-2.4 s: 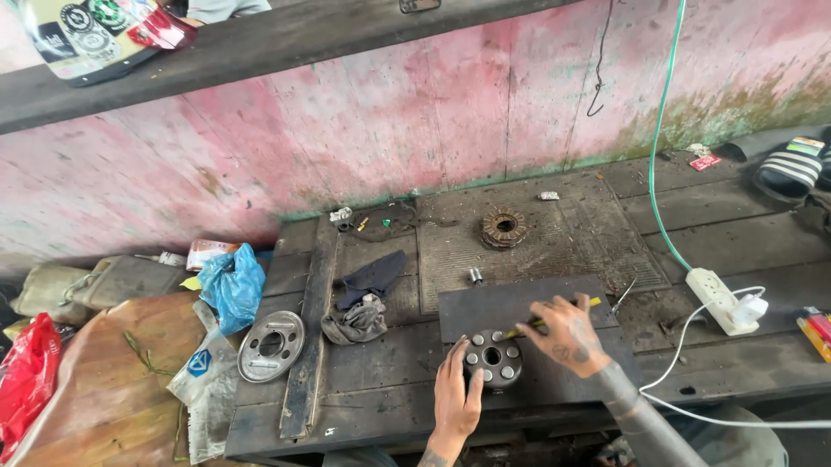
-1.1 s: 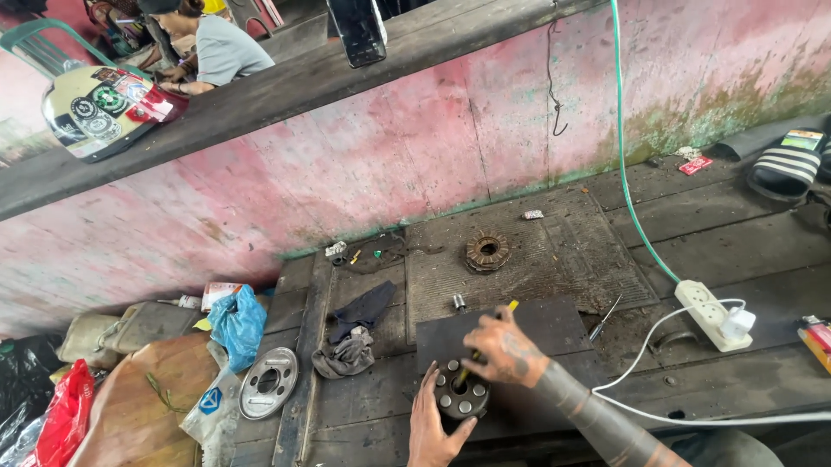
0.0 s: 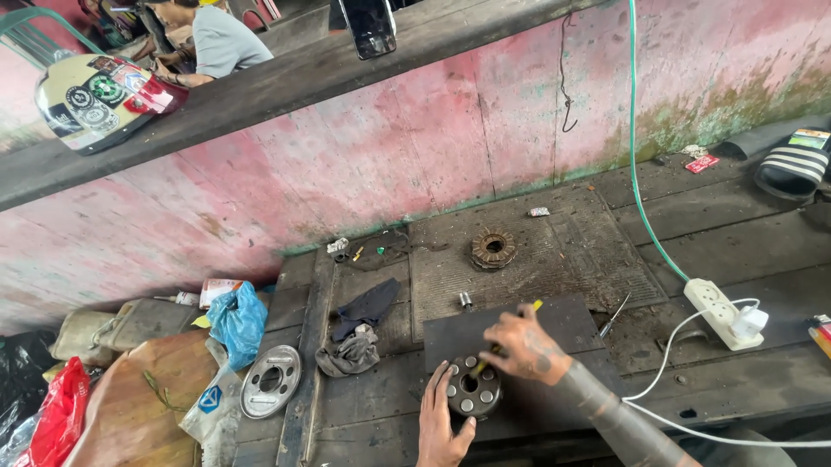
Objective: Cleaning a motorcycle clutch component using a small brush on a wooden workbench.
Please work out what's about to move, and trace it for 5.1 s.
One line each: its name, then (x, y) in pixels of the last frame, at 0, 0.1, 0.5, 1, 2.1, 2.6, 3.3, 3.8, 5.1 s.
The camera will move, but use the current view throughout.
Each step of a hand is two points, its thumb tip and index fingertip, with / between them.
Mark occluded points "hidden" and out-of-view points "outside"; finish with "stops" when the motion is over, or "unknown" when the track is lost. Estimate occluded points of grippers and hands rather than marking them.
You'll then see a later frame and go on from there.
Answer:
small yellow brush: (506, 339) (513, 332) (517, 346) (511, 336) (504, 348) (505, 349) (506, 346) (508, 352) (524, 371)
right hand: (481, 357)/(491, 348) (487, 348)/(496, 342) (490, 355)/(503, 352) (481, 352)/(494, 348) (474, 367)/(488, 364) (474, 366)/(489, 366) (477, 363)/(490, 358) (478, 368)/(489, 364) (498, 390)/(507, 380)

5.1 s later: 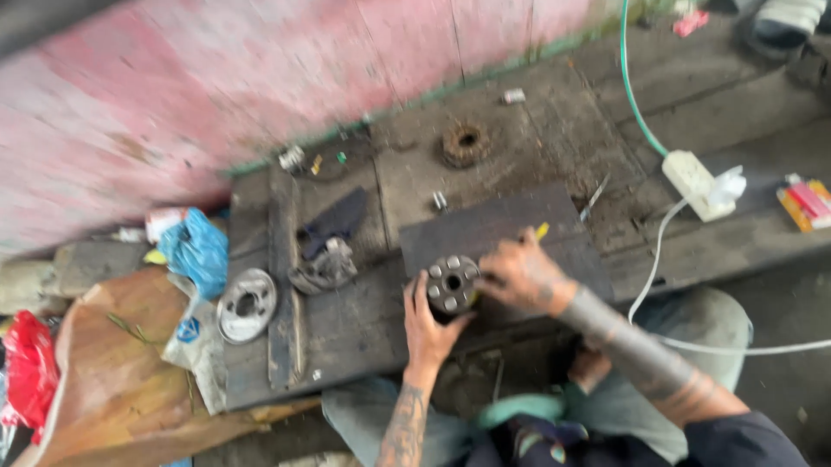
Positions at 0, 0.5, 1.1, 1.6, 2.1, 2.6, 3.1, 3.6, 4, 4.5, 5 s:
small yellow brush: (506, 265) (539, 260) (497, 258) (497, 259) (497, 261) (512, 254) (520, 240) (520, 240) (507, 249) (511, 246) (514, 244)
right hand: (482, 286)/(490, 276) (504, 272)/(521, 268) (466, 273)/(476, 271) (465, 280)/(472, 272) (468, 283)/(471, 273) (476, 267)/(487, 261) (487, 249)/(500, 246) (485, 250)/(496, 243) (470, 266)/(484, 265) (473, 259)/(487, 263) (477, 255)/(486, 252)

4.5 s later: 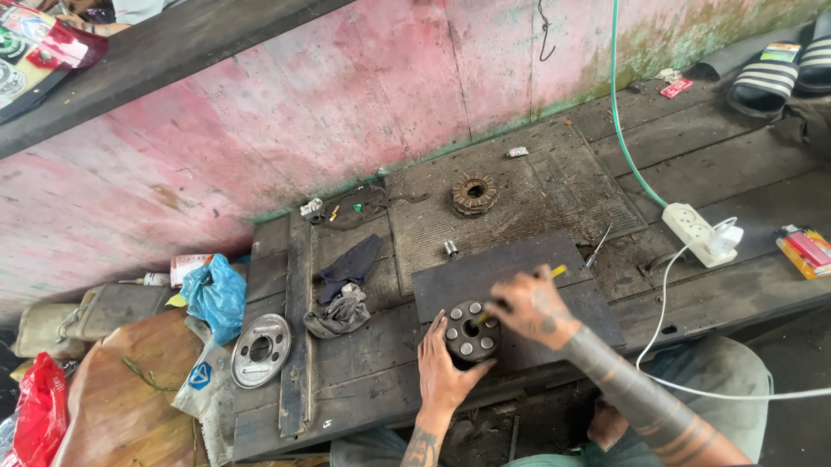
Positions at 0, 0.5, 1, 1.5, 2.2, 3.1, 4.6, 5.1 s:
small yellow brush: (522, 293) (525, 292) (526, 286) (524, 284) (519, 296) (517, 297) (548, 296) (542, 291)
right hand: (485, 306)/(499, 310) (490, 301)/(497, 300) (489, 298)/(501, 297) (491, 293)/(503, 288) (487, 309)/(498, 303) (488, 308)/(501, 302) (507, 304)/(520, 299) (503, 298)/(518, 295)

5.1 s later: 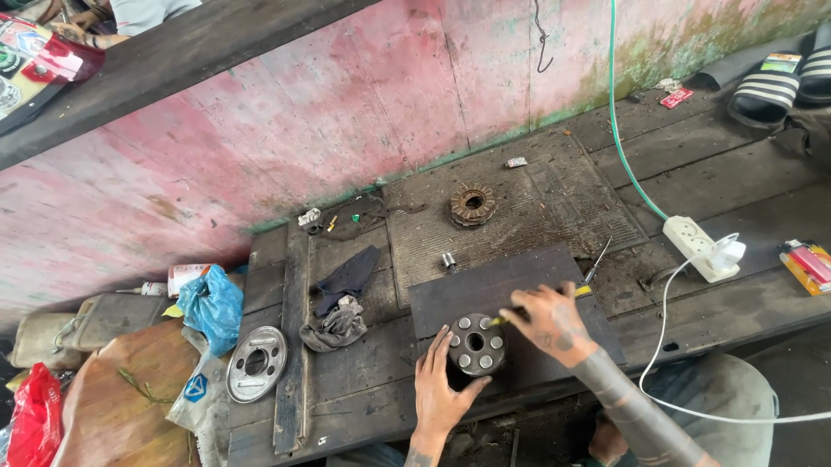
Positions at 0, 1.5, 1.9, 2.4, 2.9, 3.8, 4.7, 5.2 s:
small yellow brush: (540, 306) (534, 302) (522, 313) (516, 316) (517, 322) (530, 320) (535, 307) (541, 307)
left hand: (490, 376)/(451, 333) (491, 376)/(453, 341) (490, 375)/(452, 341) (489, 375)/(453, 340) (493, 376)/(460, 346) (496, 376)/(458, 316) stops
right hand: (501, 313)/(515, 310) (500, 306)/(515, 306) (489, 323)/(501, 316) (481, 329)/(490, 319) (484, 335)/(495, 327) (488, 332)/(498, 322) (498, 317)/(510, 304) (505, 311)/(520, 308)

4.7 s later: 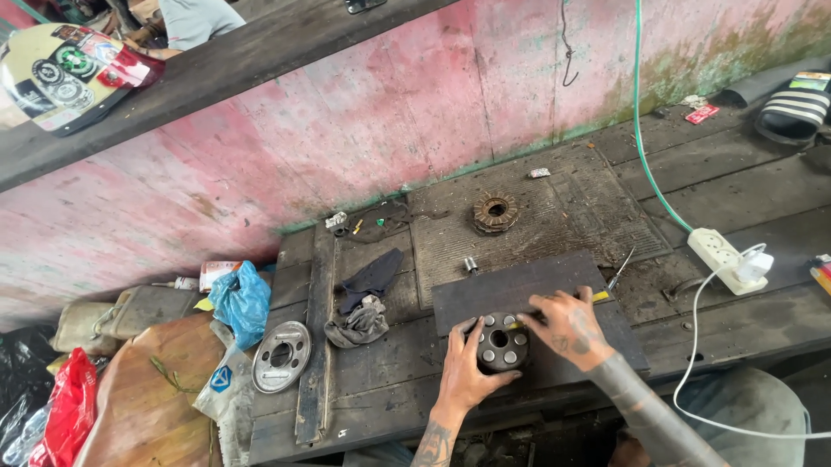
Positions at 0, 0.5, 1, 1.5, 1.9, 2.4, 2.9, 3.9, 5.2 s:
small yellow brush: (557, 310) (563, 310) (564, 307) (554, 308) (544, 317) (563, 320) (538, 310) (533, 303) (534, 324)
left hand: (520, 374)/(483, 318) (520, 374)/(482, 318) (520, 374)/(483, 319) (521, 372)/(483, 319) (522, 374)/(481, 320) (523, 374)/(482, 318) (522, 371)/(481, 314) (519, 371)/(457, 313) (522, 376)/(461, 311)
right hand: (520, 317)/(532, 306) (527, 312)/(542, 310) (527, 310)/(539, 307) (516, 316)/(524, 311) (507, 324)/(516, 321) (516, 321)/(532, 315) (503, 317)/(519, 312) (497, 317)/(508, 312) (501, 341)/(513, 333)

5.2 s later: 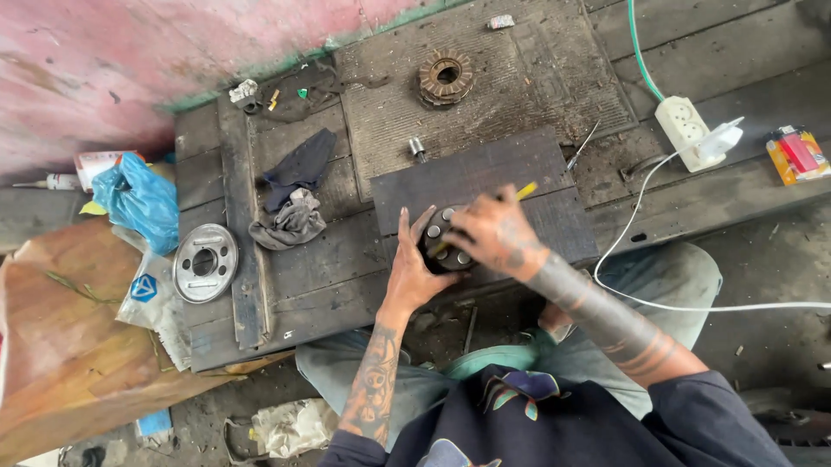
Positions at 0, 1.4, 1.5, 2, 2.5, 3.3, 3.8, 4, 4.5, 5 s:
small yellow brush: (486, 219) (493, 150) (474, 173) (450, 202) (479, 207) (524, 208) (536, 215) (533, 217) (528, 187) (523, 181)
left hand: (470, 276)/(404, 210) (460, 275)/(411, 206) (460, 275)/(408, 206) (460, 271)/(398, 208) (463, 268)/(414, 203) (465, 270)/(433, 217) (466, 271)/(428, 212) (466, 272)/(432, 213) stops
right hand: (449, 239)/(462, 231) (456, 176)/(467, 164) (440, 198)/(443, 178) (427, 230)/(434, 217) (444, 225)/(458, 220) (483, 221)/(498, 215) (493, 222)/(508, 220) (489, 229)/(502, 226) (486, 198)/(500, 194) (483, 196)/(499, 191)

